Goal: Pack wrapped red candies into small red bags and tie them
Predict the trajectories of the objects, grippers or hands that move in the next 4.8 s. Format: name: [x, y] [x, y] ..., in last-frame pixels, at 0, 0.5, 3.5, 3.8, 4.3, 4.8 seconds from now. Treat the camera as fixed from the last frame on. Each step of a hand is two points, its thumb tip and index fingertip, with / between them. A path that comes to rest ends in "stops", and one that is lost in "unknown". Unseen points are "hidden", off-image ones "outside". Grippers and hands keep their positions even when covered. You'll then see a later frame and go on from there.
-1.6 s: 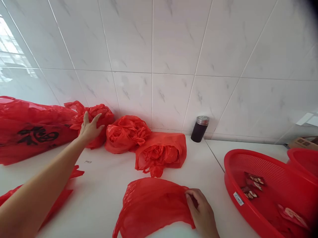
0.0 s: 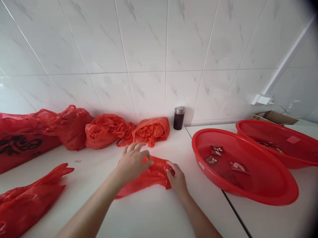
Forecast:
small red plastic bag: [149, 175] [153, 172] hidden [180, 213] [170, 204] [169, 206]
handful of wrapped red candies: [214, 155] [214, 155] [206, 157] [185, 184] [168, 193] [168, 193]
red and pink candy packet: [238, 167] [238, 167] [238, 167] [230, 165] [215, 160] [199, 156]
left hand: [150, 157]/[149, 157] [135, 163]/[127, 150] unknown
right hand: [169, 170]/[166, 161] [178, 175]/[169, 163] [202, 157]/[199, 154] [185, 186]/[173, 175] [187, 173]/[176, 169] [200, 161]/[196, 157]

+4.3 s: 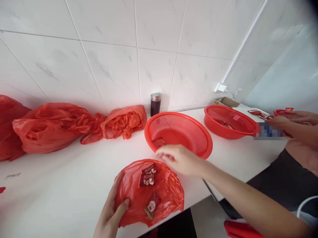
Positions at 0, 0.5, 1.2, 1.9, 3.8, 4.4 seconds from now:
small red plastic bag: [150, 193] [149, 194] [128, 195] [142, 195] [101, 178] [83, 193]
red and pink candy packet: [186, 143] [175, 141] [135, 191] [135, 191] hidden hidden
left hand: [128, 193]/[122, 174] [118, 199]/[116, 185] [88, 186]/[92, 186] [103, 185]/[101, 197] unknown
right hand: [165, 159]/[154, 158] [176, 146]/[172, 143] [169, 195]/[167, 194] [161, 143]/[155, 136] [91, 127]/[62, 133] [91, 154]/[90, 151]

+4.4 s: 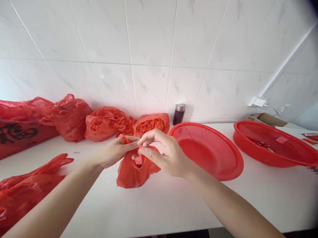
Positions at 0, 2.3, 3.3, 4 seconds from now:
small red plastic bag: [135, 169] [148, 164] stops
left hand: [143, 143]/[143, 151] [141, 147]/[142, 153] [132, 159]/[135, 156] [135, 156]/[137, 161]
right hand: [145, 142]/[144, 140] [158, 149]/[156, 152] [154, 156]/[153, 153] [161, 153]/[161, 148]

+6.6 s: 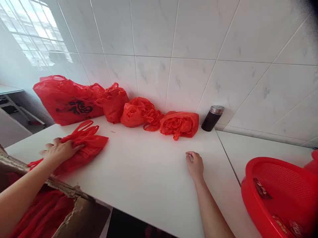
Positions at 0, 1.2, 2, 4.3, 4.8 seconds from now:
small red plastic bag: hidden [200, 183] [190, 172] hidden hidden
stack of flat red bags: [77, 149] [109, 146] stops
handful of wrapped red candies: outside outside outside [224, 174] [222, 167]
right hand: [188, 156]/[186, 155] [218, 202]/[205, 202] [192, 203]/[191, 186] [226, 182]/[220, 162] [225, 177]/[222, 166]

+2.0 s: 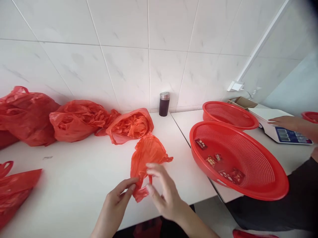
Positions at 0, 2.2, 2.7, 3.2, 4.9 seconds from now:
small red plastic bag: [147, 161] hidden hidden [158, 188] hidden
handful of wrapped red candies: [233, 176] [181, 146] [179, 141] [168, 146] [149, 179]
red and gold wrapped candies: [213, 160] [213, 160] [213, 160] hidden [195, 135]
right hand: [150, 187]/[146, 173] [180, 153]/[175, 139] [180, 148]/[177, 141] [163, 153]/[161, 145] [193, 137]/[194, 135]

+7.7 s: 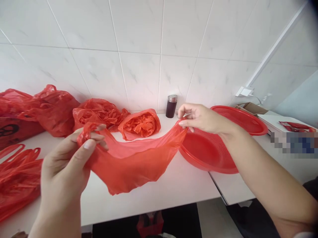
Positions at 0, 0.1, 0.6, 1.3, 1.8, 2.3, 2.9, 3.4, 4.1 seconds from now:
small red plastic bag: [134, 162] [136, 155] [144, 134] [131, 150] [143, 153] [130, 153] [140, 169] [140, 161] [139, 159]
left hand: [96, 134]/[100, 133] [108, 130]/[113, 132] [115, 105]/[125, 100] [133, 112]/[134, 126] [128, 126]/[136, 125] [101, 134]/[99, 148] [126, 155]/[130, 147] [129, 151]/[134, 147] [132, 150]/[136, 146]
right hand: [178, 122]/[179, 118] [177, 120]/[174, 115] [172, 95]/[165, 88] [140, 128]/[135, 123] [138, 120]/[131, 118] [158, 142]/[164, 152] [151, 153]/[153, 153] [153, 144]/[155, 145] [146, 149]/[147, 147]

